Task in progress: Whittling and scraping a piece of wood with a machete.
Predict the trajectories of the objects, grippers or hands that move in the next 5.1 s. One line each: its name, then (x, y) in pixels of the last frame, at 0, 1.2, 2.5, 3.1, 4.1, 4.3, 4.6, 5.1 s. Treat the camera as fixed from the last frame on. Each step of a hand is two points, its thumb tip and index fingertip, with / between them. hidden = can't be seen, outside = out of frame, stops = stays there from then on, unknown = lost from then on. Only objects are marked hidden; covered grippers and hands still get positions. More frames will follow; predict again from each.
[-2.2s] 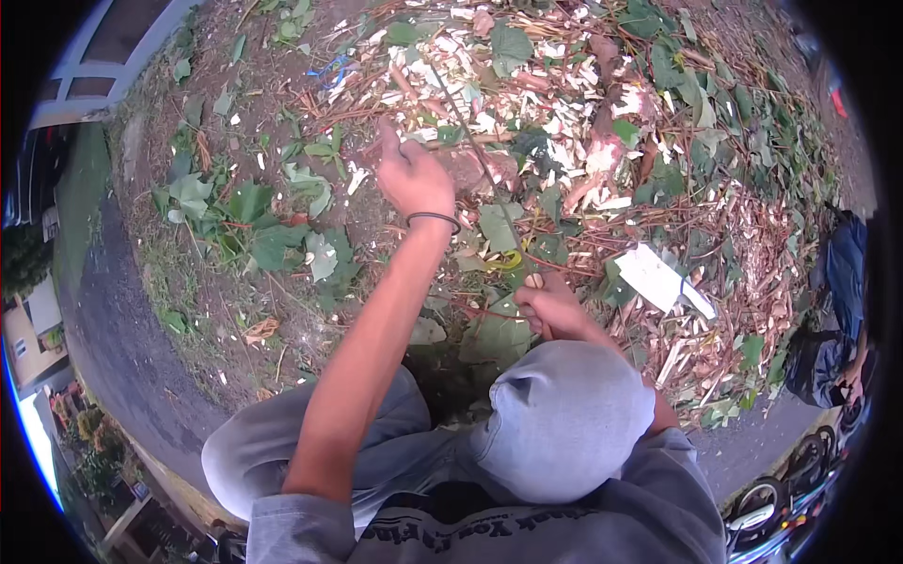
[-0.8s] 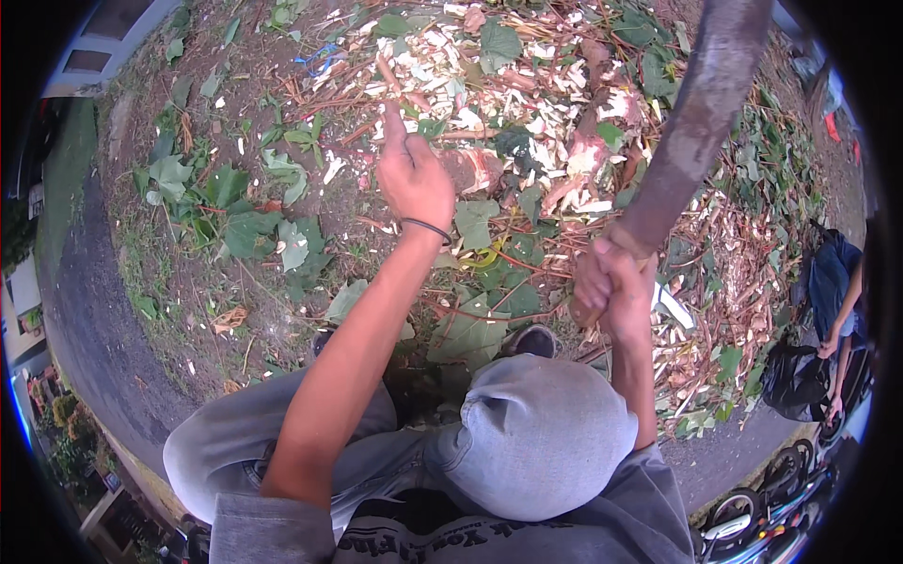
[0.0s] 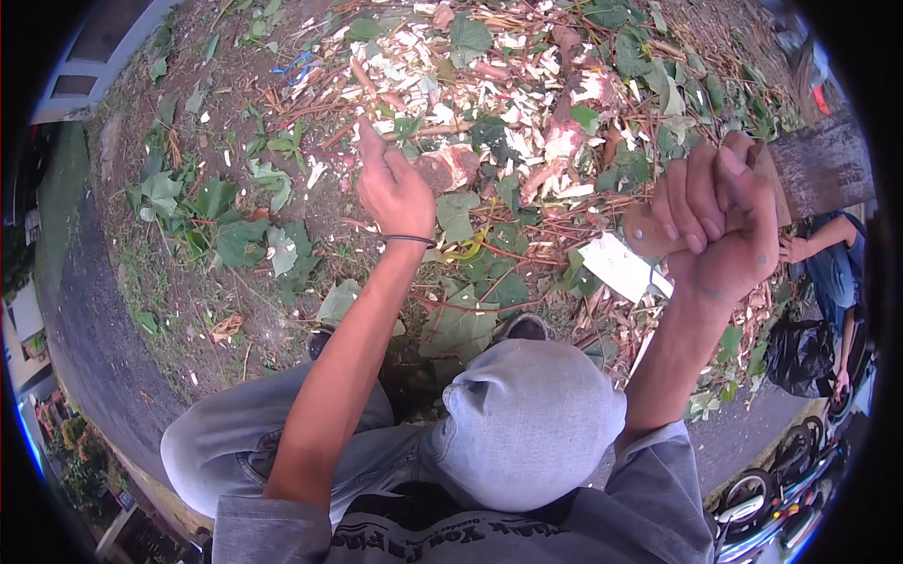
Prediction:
machete with wooden handle: (797, 176) (421, 174) (510, 207) (413, 186) (693, 62) (642, 139) (399, 181) (404, 188)
short notched wooden log: (440, 169) (410, 167) (360, 193) (357, 159) (359, 163) (365, 159) (360, 165) (372, 157)
left hand: (389, 153)/(363, 119) (391, 174)/(384, 122) (351, 208)/(310, 191) (321, 132)/(303, 120) (310, 121)/(284, 114) (313, 108)/(281, 103) (319, 124)/(284, 107) (329, 104)/(284, 86)
right hand: (687, 157)/(695, 192) (439, 291)/(452, 292) (504, 303)/(514, 310) (443, 289)/(456, 296) (617, 103)/(640, 145) (513, 155)/(525, 177) (435, 263)/(446, 264) (424, 259)/(431, 267)

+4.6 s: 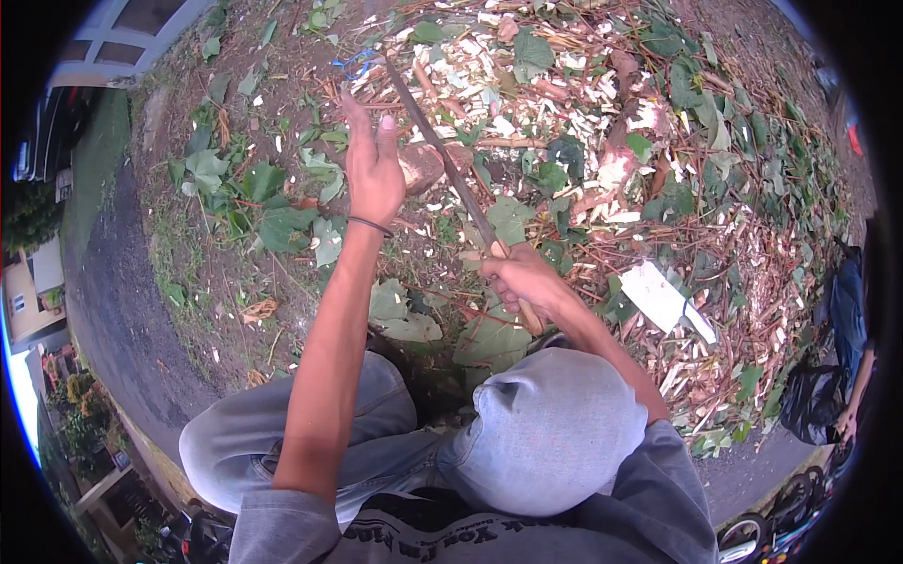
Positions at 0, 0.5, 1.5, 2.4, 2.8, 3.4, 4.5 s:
machete with wooden handle: (459, 186) (462, 194) (482, 173) (672, 115) (456, 193) (460, 201) (752, 111)
short notched wooden log: (423, 165) (437, 159) (436, 178) (431, 179) (434, 185) (423, 184) (445, 162)
left hand: (386, 119)/(349, 97) (400, 100)/(353, 76) (413, 143)/(369, 105) (408, 154)/(367, 109) (411, 179)/(364, 131) (382, 177)/(384, 182) (395, 130)/(391, 145)
right hand: (486, 271)/(496, 274) (474, 266)/(480, 275) (503, 286)/(515, 282) (610, 215)/(622, 230) (485, 292)/(494, 292) (472, 296)/(482, 303) (677, 164)/(686, 188)

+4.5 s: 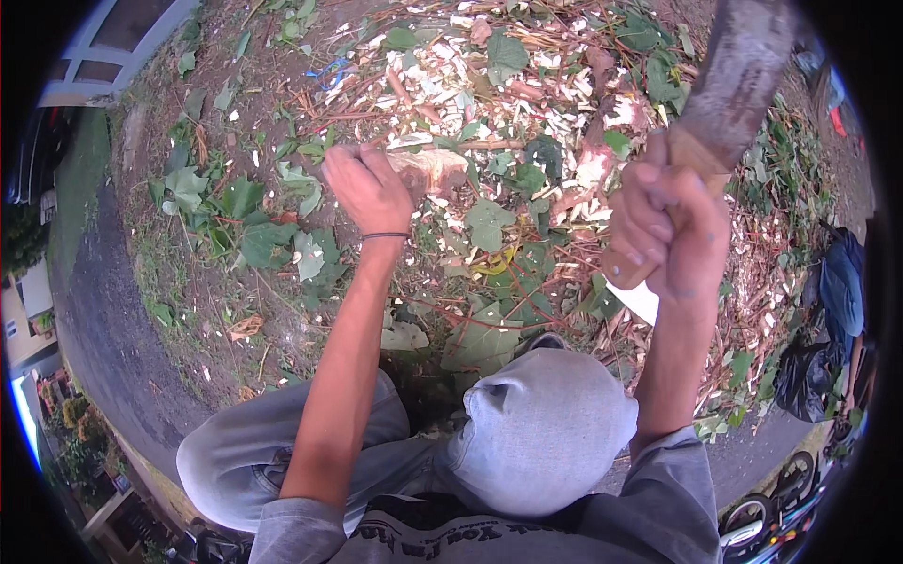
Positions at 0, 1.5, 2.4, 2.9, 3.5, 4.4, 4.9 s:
machete with wooden handle: (727, 106) (712, 199) (483, 201) (852, 239) (454, 201) (646, 163) (770, 167)
short notched wooden log: (420, 173) (419, 178) (472, 178) (460, 186) (450, 192) (475, 182) (461, 185)
left hand: (370, 144)/(367, 159) (368, 158)/(362, 167) (432, 168)/(423, 171) (409, 162)/(401, 175) (397, 181)/(392, 190) (431, 162)/(427, 168) (414, 165)/(410, 175)
right hand: (650, 165)/(661, 188) (607, 194)/(611, 209) (511, 316)/(524, 314) (837, 217)/(832, 250) (485, 317)/(498, 317) (526, 262)/(538, 272) (685, 188)/(696, 214)

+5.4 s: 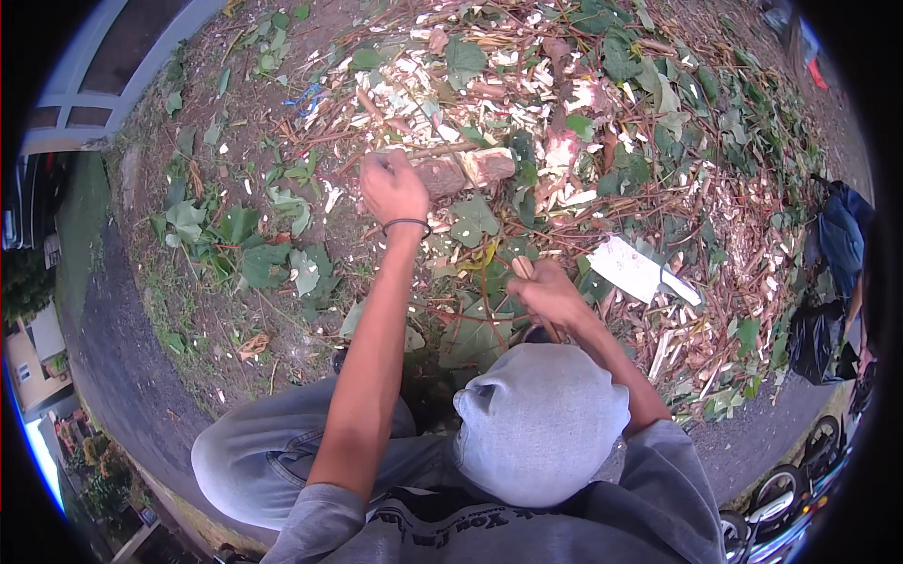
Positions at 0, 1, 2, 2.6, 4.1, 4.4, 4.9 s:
machete with wooden handle: (491, 219) (530, 103) (439, 232) (431, 211) (459, 192) (410, 233) (508, 80)
short notched wooden log: (451, 172) (390, 177) (400, 186) (405, 181) (401, 168) (367, 202) (356, 176)
left hand: (395, 152)/(392, 166) (351, 142)/(339, 157) (342, 174)/(352, 184) (351, 157)/(357, 174) (392, 180)/(373, 135) (353, 217)/(331, 170) (329, 148)/(336, 170)
right hand: (512, 285)/(525, 297) (527, 151)/(561, 162) (460, 304)/(466, 310) (464, 317)/(472, 312) (495, 236)/(498, 234) (460, 304)/(463, 299) (531, 245)/(554, 239)

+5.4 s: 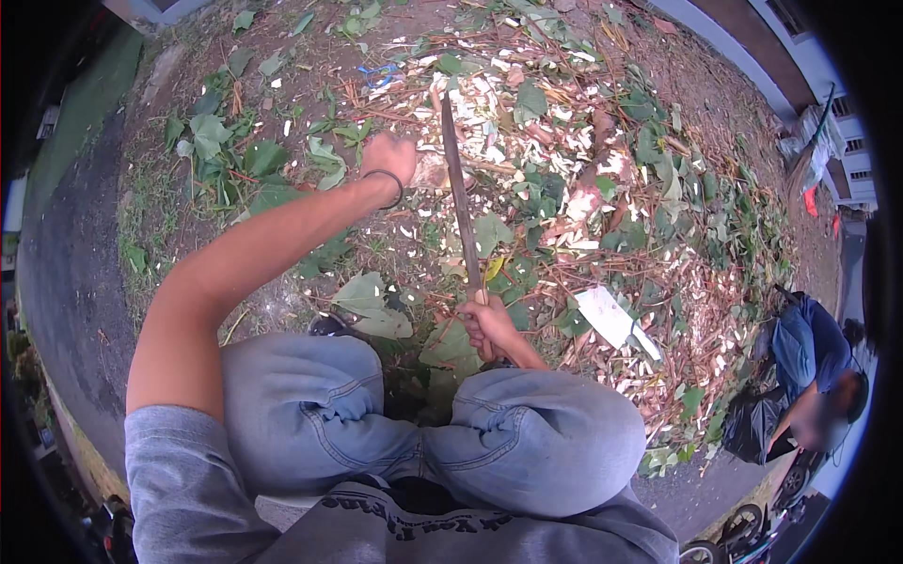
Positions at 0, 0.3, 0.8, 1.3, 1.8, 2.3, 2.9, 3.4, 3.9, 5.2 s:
machete with wooden handle: (463, 219) (689, 155) (452, 197) (676, 217) (629, 187) (463, 202) (451, 224) (491, 201) (713, 206) (692, 226)
short notched wooden log: (427, 169) (421, 167) (431, 165) (439, 154) (444, 157) (433, 161) (431, 159) (441, 156) (429, 169) (437, 167)
left hand: (409, 135)/(400, 144) (397, 132)/(386, 143) (403, 128)/(397, 135) (424, 109)/(419, 114) (431, 116)/(426, 123) (403, 116)/(404, 123) (401, 122)/(399, 124) (420, 115)/(416, 122) (389, 135)/(390, 146) (405, 127)/(402, 138)
right hand: (464, 305)/(475, 311) (633, 197)/(636, 223) (458, 287)/(463, 290) (599, 191)/(600, 207) (597, 230)/(599, 239) (469, 290)/(474, 302) (459, 296)/(461, 308) (495, 280)/(508, 282) (649, 176)/(643, 203) (606, 206)/(602, 222)

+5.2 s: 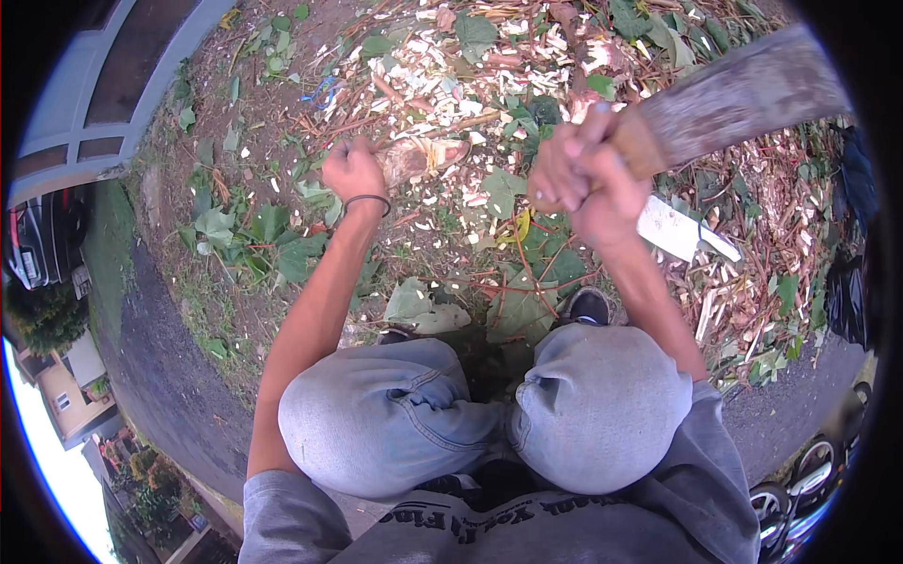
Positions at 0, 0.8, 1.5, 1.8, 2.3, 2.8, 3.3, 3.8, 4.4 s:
machete with wooden handle: (705, 113) (694, 64) (485, 208) (484, 212) (556, 143) (476, 142) (395, 149) outside (483, 37)
short notched wooden log: (413, 159) (427, 166) (438, 191) (433, 193) (426, 182) (421, 189) (405, 252) (420, 250) (449, 133)
left hand: (360, 142)/(365, 152) (382, 156)/(382, 170) (398, 198)/(402, 194) (430, 231)/(420, 219) (417, 217)/(394, 184) (403, 228)/(367, 211) (383, 236)/(351, 222) (403, 265)/(407, 225) (440, 167)/(416, 113)
right hand: (580, 135)/(588, 155) (617, 86)/(635, 127) (517, 297)/(525, 304) (526, 306)/(539, 308) (572, 259)/(586, 267) unknown

